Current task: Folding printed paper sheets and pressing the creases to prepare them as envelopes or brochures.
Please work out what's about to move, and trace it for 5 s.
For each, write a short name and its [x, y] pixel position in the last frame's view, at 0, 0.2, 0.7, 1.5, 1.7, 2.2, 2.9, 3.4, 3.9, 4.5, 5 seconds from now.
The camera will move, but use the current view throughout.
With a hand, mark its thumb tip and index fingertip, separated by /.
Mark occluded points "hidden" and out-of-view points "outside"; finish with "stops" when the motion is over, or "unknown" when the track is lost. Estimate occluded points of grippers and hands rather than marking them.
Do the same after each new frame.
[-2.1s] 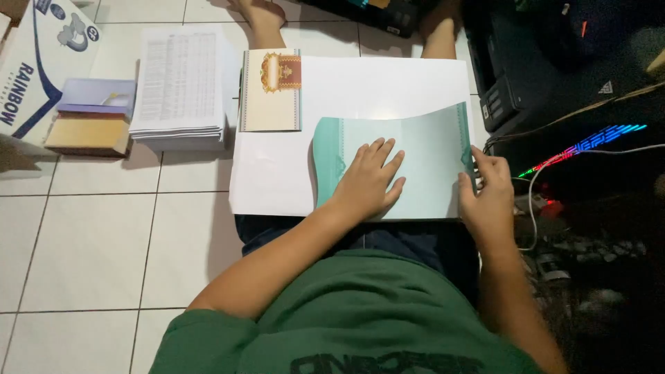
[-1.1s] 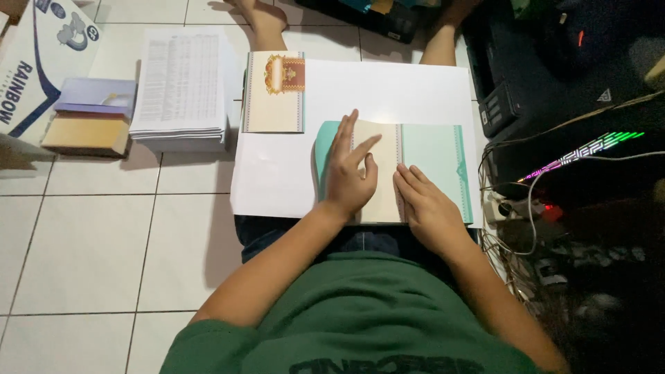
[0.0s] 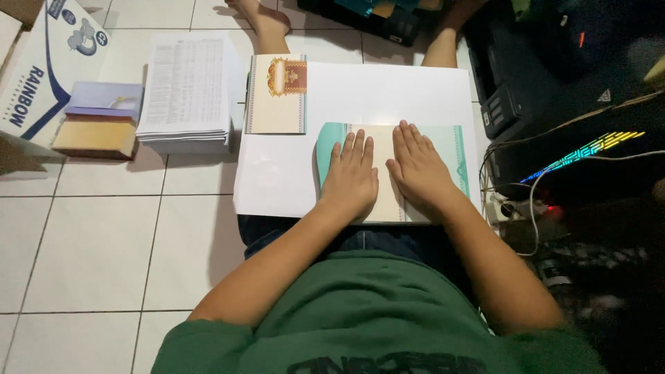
teal and cream printed sheet: [378, 172] [378, 172] [379, 171] [355, 171] [400, 167] [390, 174] [384, 174] stops
left hand: [375, 169]/[370, 140] [374, 168]/[369, 138] [373, 166]/[369, 137] [387, 193]/[408, 186] [408, 140]/[416, 131] [379, 156]/[371, 115] [392, 175]/[388, 146] [388, 172]/[385, 144] [382, 166]/[381, 139] [380, 166]/[379, 138] [405, 186]/[412, 170]
right hand: [390, 159]/[397, 131] [389, 175]/[397, 146] [388, 156]/[395, 127] [458, 176]/[463, 146] [480, 171]/[454, 153] [425, 187]/[428, 164] [397, 167]/[394, 138] [398, 193]/[399, 161] [400, 197]/[401, 164] [396, 187]/[397, 154] [427, 188]/[437, 160]

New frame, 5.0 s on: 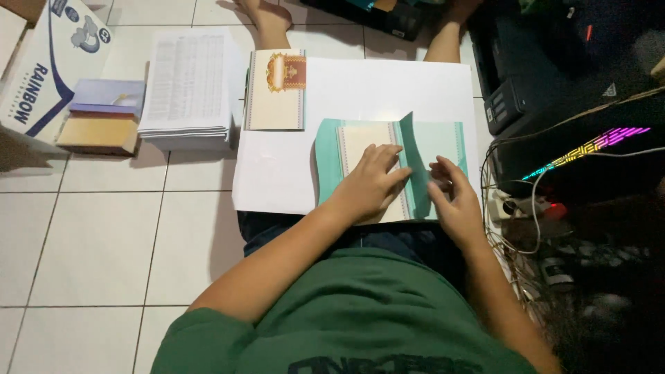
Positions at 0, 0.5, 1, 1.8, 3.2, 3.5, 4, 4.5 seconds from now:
teal and cream printed sheet: [382, 169] [375, 170] [372, 173] [379, 173] [384, 148] [393, 143] [388, 180] [396, 118]
left hand: [404, 184]/[412, 168] [392, 182]/[409, 168] [392, 173]/[389, 142] [383, 169]/[381, 138] [374, 224]/[398, 168] [384, 198]/[402, 167] [367, 189]/[377, 177] [347, 171]/[344, 163]
right hand: [427, 187]/[438, 158] [442, 183]/[428, 167] [403, 196]/[396, 165] [389, 155]/[386, 124] [489, 348]/[547, 361] [464, 343]/[516, 362] [396, 235]/[415, 152] [433, 129]/[438, 119]

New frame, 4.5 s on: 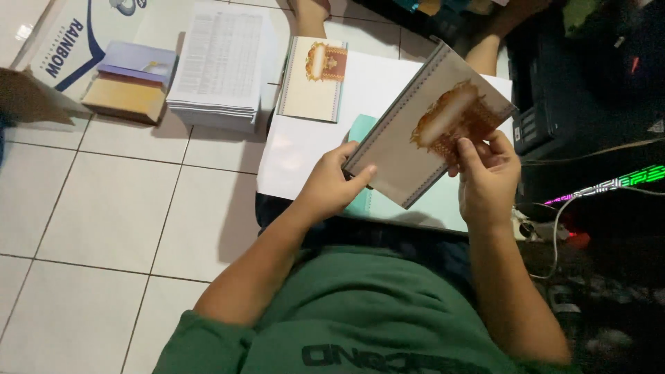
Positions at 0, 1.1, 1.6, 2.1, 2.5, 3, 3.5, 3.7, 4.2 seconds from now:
teal and cream printed sheet: [431, 125] [314, 78] stops
teal and cream printed sheet: [416, 210] [416, 210] [416, 210] [416, 210] [416, 210] [424, 174] [438, 174] [421, 170] [408, 168]
left hand: [371, 171]/[367, 162] [288, 106]/[278, 103] [283, 104]/[284, 109] [293, 106]/[264, 93] [416, 171]/[423, 144] [430, 198]/[432, 163] [432, 185]/[428, 165] [419, 164]/[424, 174] [402, 173]/[409, 168]
right hand: [464, 139]/[470, 130] [434, 169]/[436, 166] [434, 169]/[436, 166] [433, 172]/[436, 167] [430, 173]/[434, 166] [476, 190]/[494, 178] [453, 211]/[455, 169] [440, 225]/[420, 182] [441, 206]/[439, 173]

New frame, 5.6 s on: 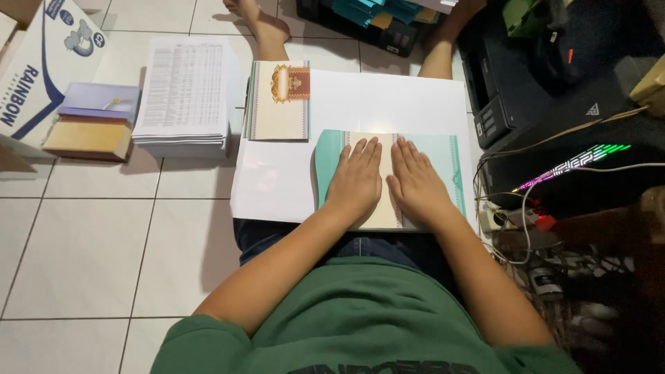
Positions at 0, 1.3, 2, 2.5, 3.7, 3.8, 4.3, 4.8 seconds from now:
teal and cream printed sheet: [376, 181] [379, 183] [349, 184] [385, 162] [381, 183] stops
left hand: [374, 171]/[379, 145] [373, 172]/[378, 148] [382, 204]/[395, 190] [363, 139]/[350, 127] [386, 180]/[383, 152] stops
right hand: [388, 174]/[395, 145] [385, 196]/[393, 165] [441, 188]/[456, 159] [419, 194]/[430, 166] [400, 207]/[397, 175] [400, 207]/[398, 175] [394, 193]/[395, 163] [389, 164]/[386, 136]

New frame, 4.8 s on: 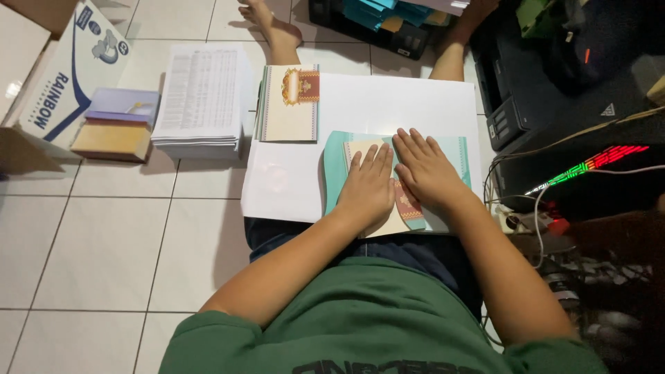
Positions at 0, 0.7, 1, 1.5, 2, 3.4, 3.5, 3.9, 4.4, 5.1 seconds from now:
teal and cream printed sheet: [387, 187] [391, 185] [391, 186] [386, 187] [384, 186] [387, 187] [385, 187] [387, 187] [385, 191] [396, 177]
left hand: [391, 180]/[391, 153] [408, 199]/[423, 182] [403, 194]/[422, 182] [401, 188]/[414, 166] [403, 187]/[405, 156] [395, 176]/[385, 146] [394, 175]/[385, 145] [394, 175]/[385, 146] [398, 184]/[387, 152] [370, 174]/[373, 167]
right hand: [396, 166]/[393, 138] [442, 195]/[431, 176] [456, 195]/[431, 181] [418, 219]/[414, 197] [410, 205]/[405, 174] [405, 188]/[412, 155] [407, 203]/[414, 172] [408, 185]/[413, 154] [413, 192]/[412, 162] [432, 195]/[448, 149]

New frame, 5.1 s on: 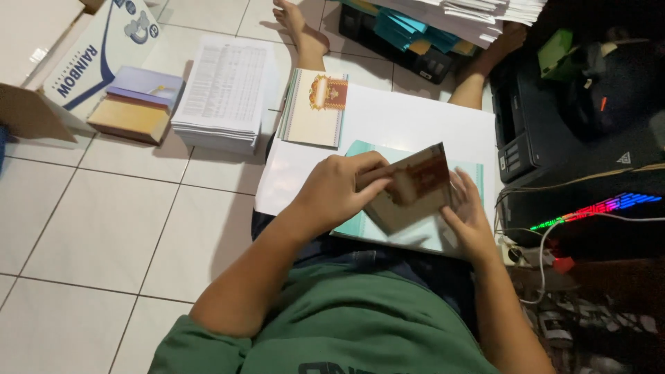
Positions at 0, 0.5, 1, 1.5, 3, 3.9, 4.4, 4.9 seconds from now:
teal and cream printed sheet: [409, 189] [418, 179] [381, 91] [313, 102] [310, 109] stops
teal and cream printed sheet: [416, 231] [416, 231] [416, 231] [416, 231] [427, 196] [417, 197] [418, 195] [396, 195]
left hand: [383, 183]/[386, 177] [404, 183]/[364, 126] [338, 124]/[328, 112] [286, 120]/[277, 112] [423, 210]/[419, 185] [419, 198]/[423, 192] [429, 209]/[420, 193] [393, 187]/[397, 156]
right hand: [436, 213]/[457, 170] [476, 189]/[473, 188] [466, 186]/[459, 181] [440, 200]/[434, 197] [465, 219]/[475, 189] [436, 240]/[440, 199] [447, 249]/[461, 196] [433, 239]/[432, 203]

